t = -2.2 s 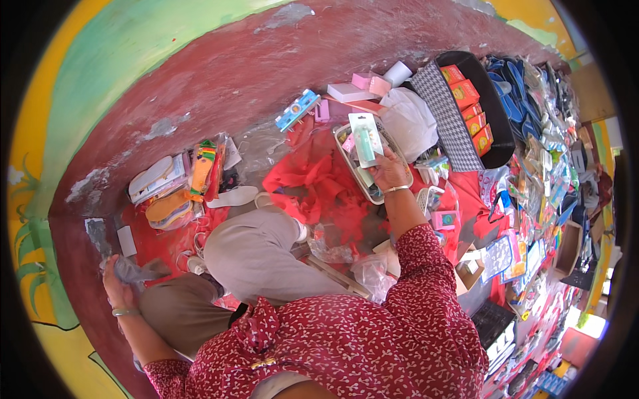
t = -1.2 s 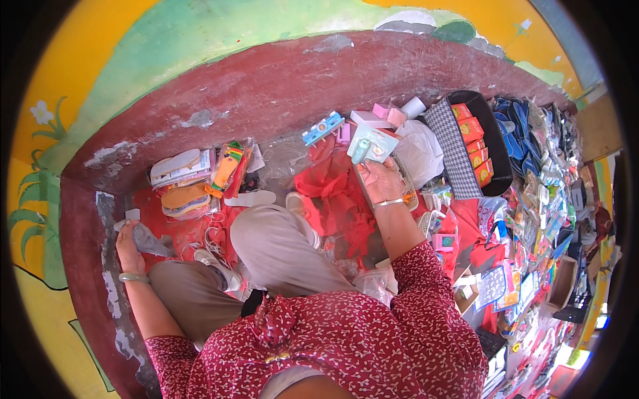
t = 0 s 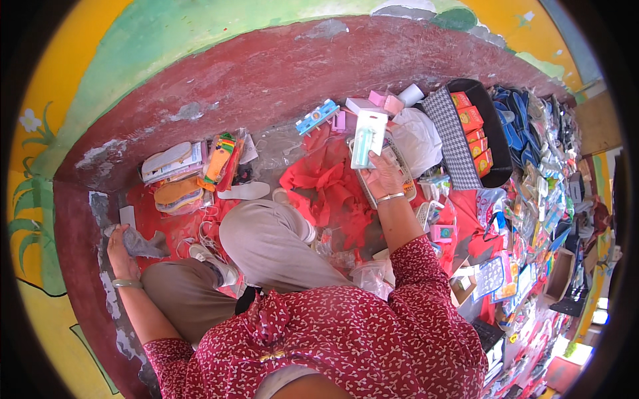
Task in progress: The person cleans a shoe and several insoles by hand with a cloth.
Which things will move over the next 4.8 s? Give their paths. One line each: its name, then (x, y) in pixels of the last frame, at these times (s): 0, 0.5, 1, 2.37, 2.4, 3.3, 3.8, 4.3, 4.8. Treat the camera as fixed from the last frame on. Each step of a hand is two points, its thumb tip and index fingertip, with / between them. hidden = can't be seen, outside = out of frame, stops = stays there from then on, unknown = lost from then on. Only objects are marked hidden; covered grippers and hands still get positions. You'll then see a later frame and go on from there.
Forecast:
gray cloth: (142, 243) (139, 254) (128, 286) (133, 264) (132, 264) (138, 236) (142, 229) (145, 225) (143, 224)
pale green blister package: (368, 140) (385, 156) (380, 165) (383, 169) stops
small purple trinket: hidden hidden hidden (310, 182) (308, 181) (392, 167) stops
small black case: hidden hidden hidden hidden hidden (386, 222) (393, 227) (397, 196) (376, 185)
left hand: (118, 228)/(125, 225) (113, 241)/(120, 236) (110, 277)/(113, 271) (108, 259)/(115, 256) (108, 257)/(115, 254) (114, 219)/(120, 217) (122, 208)/(126, 208) (122, 203)/(127, 201) (125, 204)/(128, 202)
right hand: (371, 153)/(370, 144) (392, 170)/(391, 162) (380, 175)/(386, 163) (310, 177)/(307, 175) (311, 175)/(309, 174) (386, 242)/(393, 232) (386, 228)/(392, 226) (398, 203)/(399, 194) (428, 276)/(426, 283)

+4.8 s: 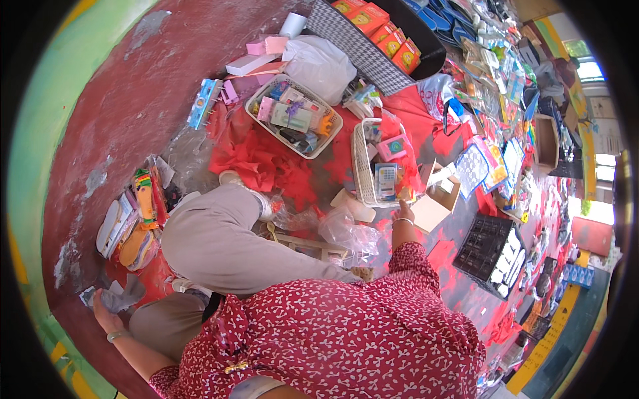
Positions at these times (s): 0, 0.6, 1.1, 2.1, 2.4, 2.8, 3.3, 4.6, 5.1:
gray cloth: (120, 296) (119, 295) (121, 299) (123, 298) (120, 293) (121, 298) (120, 297) (123, 309) (126, 316)
white basket with calculator and pink box: (382, 163) (385, 160) (405, 163) (374, 173) (366, 171) (383, 169) (400, 125) stops
small tan cardboard piece: (352, 205) (352, 205) (352, 205) (352, 205) (352, 205) (352, 205) (352, 205) (347, 206) (385, 196)
left hand: (98, 292)/(99, 287) (99, 289)/(99, 285) (97, 296)/(98, 290) (100, 292)/(102, 288) (98, 287)/(99, 283) (99, 291)/(100, 286) (98, 290)/(100, 284) (102, 300)/(103, 297) (107, 309)/(108, 307)
right hand: (401, 198)/(403, 204) (392, 194)/(392, 190) (411, 204)/(413, 195) (397, 204)/(394, 205) (385, 193)/(381, 196) (398, 201)/(392, 200) (369, 179)/(372, 178) (338, 201)/(336, 184) (311, 222)/(310, 218)

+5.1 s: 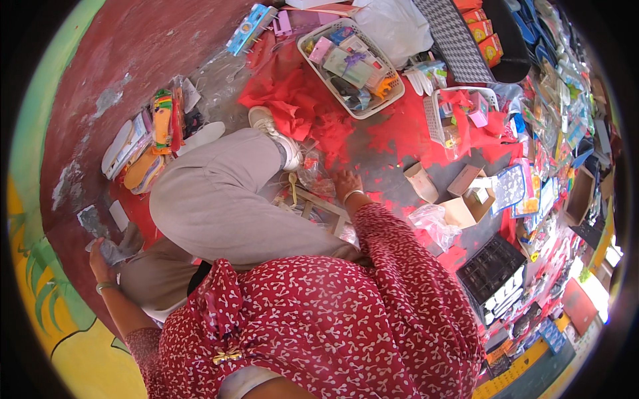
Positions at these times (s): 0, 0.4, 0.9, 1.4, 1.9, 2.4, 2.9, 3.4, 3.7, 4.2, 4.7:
gray cloth: (118, 248) (120, 253) (123, 259) (120, 270) (105, 290) (60, 288) (88, 131) (112, 222) (133, 287) (141, 334) (110, 264)
clear plastic wrapper: (321, 184) (389, 147) (399, 153) (399, 153) hidden hidden hidden hidden hidden hidden hidden
left hand: (99, 240)/(101, 238) (100, 248)/(102, 246) (102, 258)/(106, 254) (101, 269)/(106, 263) (94, 294)/(83, 280) (60, 314)/(47, 301) (132, 246)/(130, 241) (115, 247)/(121, 217) (125, 302)/(121, 292) (138, 338)/(135, 334) (154, 354)/(140, 347)
right hand: (338, 184)/(338, 180) (392, 168)/(393, 165) (293, 120)/(296, 89) (353, 182)/(348, 172) (87, 229)/(71, 194) (64, 270)/(61, 260) (69, 107)/(67, 116) (88, 204)/(93, 210) (126, 276)/(124, 276) (137, 343)/(129, 326) (97, 265)/(102, 268)

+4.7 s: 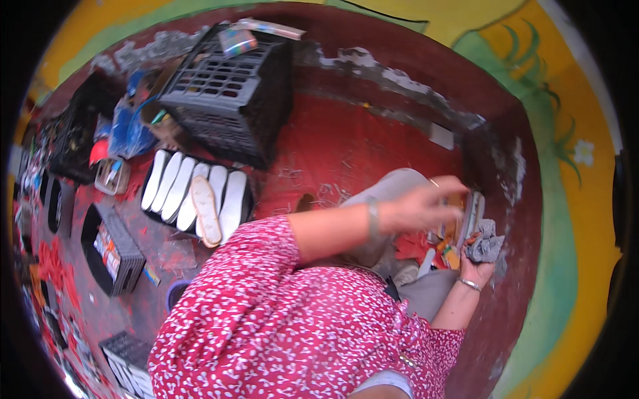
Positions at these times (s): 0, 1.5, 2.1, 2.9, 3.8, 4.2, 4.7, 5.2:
gray cloth: (484, 244) (458, 220) (453, 221) (430, 240) (414, 252) (415, 219) (414, 137) (383, 111)
pair of white insoles with tan edging: (206, 210) (200, 191) (219, 166) (446, 199) (433, 233) (441, 230) (462, 308) (398, 294)
left hand: (455, 216)/(465, 190) (195, 207)/(204, 201) (204, 198)/(234, 174) (427, 223)/(430, 197) (411, 261)/(424, 248) (416, 221)/(423, 213) (413, 128)/(425, 122) (382, 107)/(394, 101)
right hand: (496, 244)/(491, 232) (474, 204)/(464, 191) (462, 213)/(458, 209) (438, 217)/(431, 213) (425, 239)/(418, 234) (441, 234)/(440, 230) (470, 313)/(473, 316) (404, 299)/(404, 300)

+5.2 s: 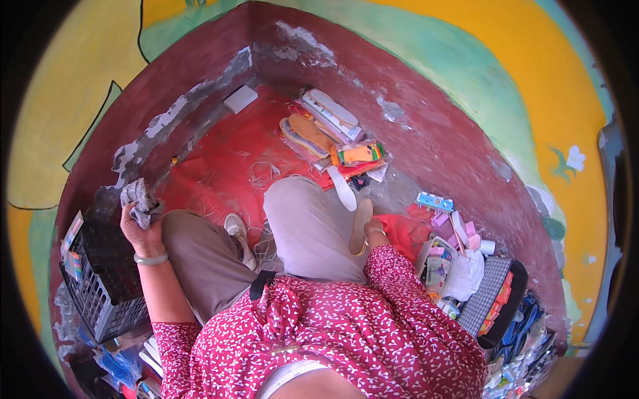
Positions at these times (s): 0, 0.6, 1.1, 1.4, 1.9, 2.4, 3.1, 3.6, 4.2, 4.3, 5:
gray cloth: (140, 201) (142, 217) (154, 200) (176, 186) (176, 184) (201, 174) (191, 176) (188, 177) (197, 170) (196, 172) (205, 169)
pair of white insoles with tan edging: (360, 225) (352, 209) hidden hidden hidden hidden hidden hidden hidden hidden (348, 201)
beige lace-up sneaker: hidden hidden hidden hidden hidden hidden hidden (267, 271) (267, 271) (267, 271) (320, 216)
left hand: (134, 203)/(137, 184) (139, 220)/(136, 205) (150, 201)/(150, 185) (171, 188)/(173, 169) (173, 184)/(175, 166) (198, 174)/(200, 156) (189, 179)/(191, 160) (187, 177)/(187, 163) (194, 171)/(197, 155) (194, 173)/(194, 158) (198, 175)/(199, 159)
right hand: (368, 224)/(371, 223) (363, 204)/(366, 202) unknown

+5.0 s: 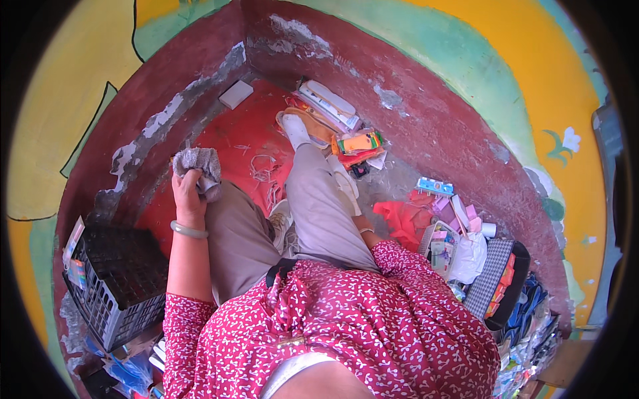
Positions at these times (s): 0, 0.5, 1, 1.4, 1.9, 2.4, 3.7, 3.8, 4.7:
gray cloth: (199, 168) (192, 173) (182, 183) (183, 182) (182, 182) (179, 185) (178, 186) (177, 186) (185, 180)
beige lace-up sneaker: (327, 194) (340, 174) (326, 162) (333, 171) (332, 165) (335, 160) (332, 167) (331, 168) (335, 138)
left hand: (192, 174)/(192, 158) (191, 176)/(190, 159) (182, 185)/(180, 169) (181, 184)/(179, 169) (179, 186)/(177, 170) (176, 188)/(173, 172) (175, 189)/(171, 172) (175, 189)/(171, 172) (174, 174)/(183, 164)
right hand: (341, 220)/(343, 221) (328, 219)/(332, 221) (316, 210)/(324, 210) (332, 229)/(335, 228) (327, 223)/(330, 223) (333, 216)/(336, 218) (324, 232)/(323, 231) (324, 232)/(325, 233) (325, 201)/(326, 203)

